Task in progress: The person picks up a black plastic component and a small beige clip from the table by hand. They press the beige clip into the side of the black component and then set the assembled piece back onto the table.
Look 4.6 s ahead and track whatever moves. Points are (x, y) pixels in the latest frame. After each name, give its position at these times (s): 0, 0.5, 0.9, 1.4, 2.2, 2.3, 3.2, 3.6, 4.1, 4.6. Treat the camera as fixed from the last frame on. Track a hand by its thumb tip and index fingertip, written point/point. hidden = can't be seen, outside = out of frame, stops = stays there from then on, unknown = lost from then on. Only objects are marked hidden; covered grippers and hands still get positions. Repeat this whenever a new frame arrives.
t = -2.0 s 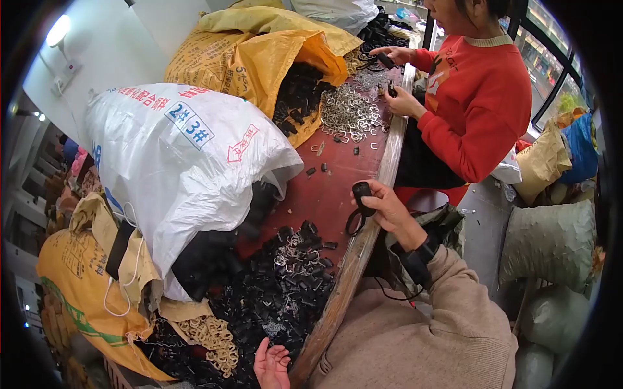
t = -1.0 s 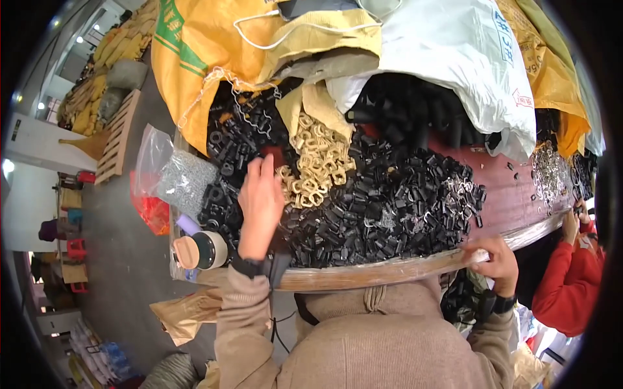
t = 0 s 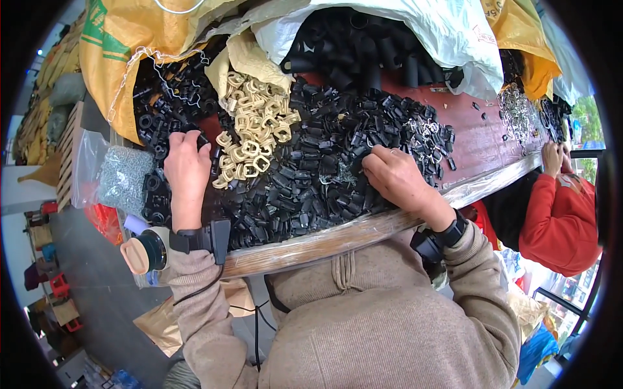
black plastic component with stem: (198, 140) (209, 155) (278, 190) (304, 199) (315, 201) (332, 198) (330, 211) (323, 214) (315, 217) (314, 206)
left hand: (204, 148)/(198, 134) (203, 156)/(207, 153) (254, 195)/(271, 181) (302, 216)/(301, 195) (323, 209)/(316, 193) (324, 204)/(321, 191) (343, 223)/(336, 204) (342, 215)/(334, 210) (337, 218)/(331, 214) (329, 206)/(326, 203)
right hand: (370, 172)/(370, 166) (367, 176)/(367, 169) (365, 178)/(365, 170) (365, 174)/(367, 169) (357, 211)/(356, 205) (352, 227)/(350, 221) (352, 220)/(352, 217) (352, 218)/(351, 214) (343, 220)/(341, 218) (348, 214)/(354, 211)

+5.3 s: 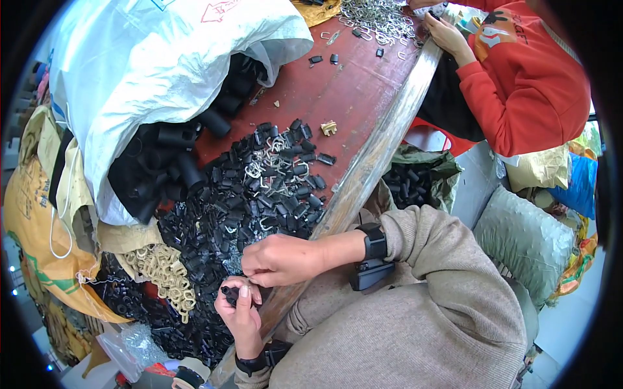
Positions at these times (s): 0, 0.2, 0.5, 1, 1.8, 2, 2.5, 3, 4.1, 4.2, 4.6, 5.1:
black plastic component with stem: (232, 295) (228, 295) (226, 299) (226, 298) (222, 301) (233, 293) (243, 309) (248, 312) (263, 289) stops
left hand: (245, 286)/(243, 287) (243, 286)/(240, 286) (241, 289)/(237, 290) (241, 289)/(236, 289) (233, 290)/(233, 290) (242, 281)/(247, 282) (260, 297)/(256, 294) (261, 297)/(255, 298) (255, 300)/(265, 280) (258, 301)/(264, 280) (266, 301)/(269, 279) (259, 300)/(270, 285)
right hand: (256, 287)/(259, 278) (270, 258)/(267, 245) (341, 138)/(342, 125) (346, 141)/(342, 132) (340, 142)/(337, 134) (332, 154)/(328, 147) (264, 300)/(264, 295) (260, 301)/(270, 302) (278, 300)/(272, 299) (278, 300)/(274, 300) (281, 299)/(274, 298) (298, 216)/(292, 209)

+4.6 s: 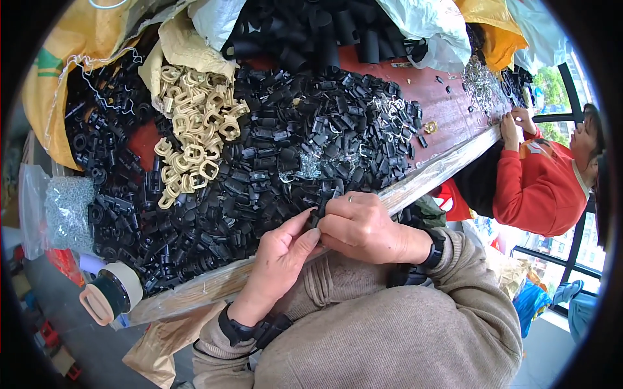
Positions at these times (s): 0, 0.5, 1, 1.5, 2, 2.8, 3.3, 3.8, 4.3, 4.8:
black plastic component with stem: (319, 216) (316, 219) (313, 212) (296, 215) (293, 210) (288, 202) (289, 205) (286, 204) (301, 205) (316, 210)
small beige clip: (430, 126) (430, 126) (433, 128) (415, 171) (411, 177) (363, 191) (325, 216) (321, 220) (322, 224) (310, 233)
left hand: (316, 228)/(316, 210) (310, 223)/(320, 215) (303, 218)/(314, 209) (287, 220)/(296, 206) unknown
right hand: (328, 236)/(330, 229) (398, 163)/(401, 153) (434, 135)/(436, 119) (420, 186)/(414, 160) (414, 192)/(410, 165) (371, 203)/(367, 185) (331, 229)/(327, 207) (328, 240)/(336, 215) (330, 241)/(344, 215) (351, 245)/(342, 223)

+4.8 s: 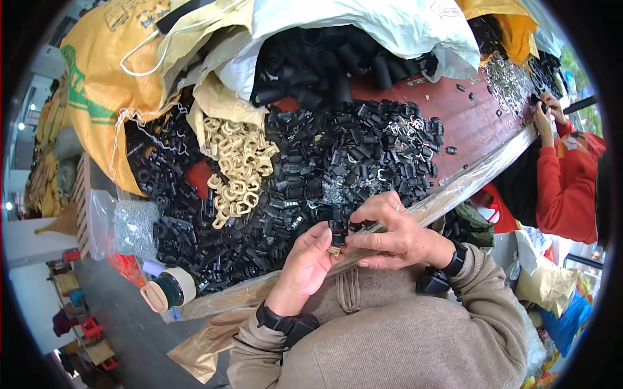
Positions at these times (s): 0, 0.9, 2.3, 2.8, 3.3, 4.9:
black plastic component with stem: (338, 230) (330, 235) (328, 223) (329, 222) (334, 233) (332, 234)
small beige clip: (334, 250) (321, 260) (322, 247) (320, 247) (327, 258) (336, 236)
right hand: (365, 261)/(354, 242) (380, 202)/(378, 190) (347, 217)/(358, 230) (359, 226)/(359, 222) (346, 236)/(350, 234) (343, 229)/(344, 227)

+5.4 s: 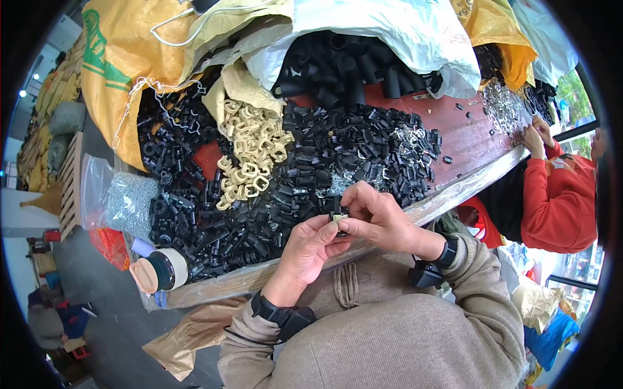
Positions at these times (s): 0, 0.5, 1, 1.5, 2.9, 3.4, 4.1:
black plastic component with stem: (339, 220) (325, 217) (331, 217) (351, 214) (331, 221) (315, 215) (331, 227)
small beige clip: (340, 221) (325, 220) (331, 220) (351, 217) (333, 218) (313, 214) (330, 226)
black plastic tube sleeve: hidden hidden hidden hidden (363, 84) (379, 148) (352, 226)
left hand: (333, 224)/(343, 217) (318, 220)/(328, 214) (326, 219)/(335, 211) (343, 217)/(349, 209) (332, 219)/(334, 206) (315, 217)/(318, 202) (335, 230)/(335, 217)
right hand: (344, 222)/(350, 219) (439, 150)/(444, 147) (427, 159)/(429, 160) (372, 218)/(368, 208) (374, 102)/(356, 86) (389, 155)/(368, 134) (355, 226)/(344, 213)

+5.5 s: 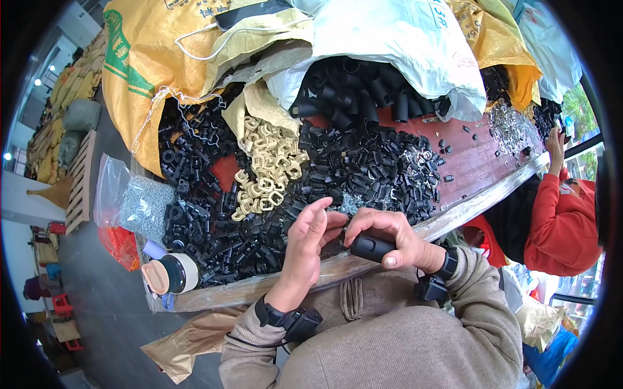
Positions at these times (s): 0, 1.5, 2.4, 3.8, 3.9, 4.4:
black plastic tube sleeve: (371, 247) (372, 248) (454, 276) hidden hidden hidden
black plastic component with stem: hidden hidden hidden (219, 196) (225, 196) (323, 228)
left hand: (322, 212)/(331, 201) (374, 265)/(346, 206) (238, 201)/(226, 184) (221, 200)/(211, 180) (232, 202)/(226, 185) (336, 236)/(334, 223)
right hand: (386, 271)/(351, 239) (374, 269)/(366, 241) (457, 282)/(456, 268) (390, 208)/(394, 205) stops

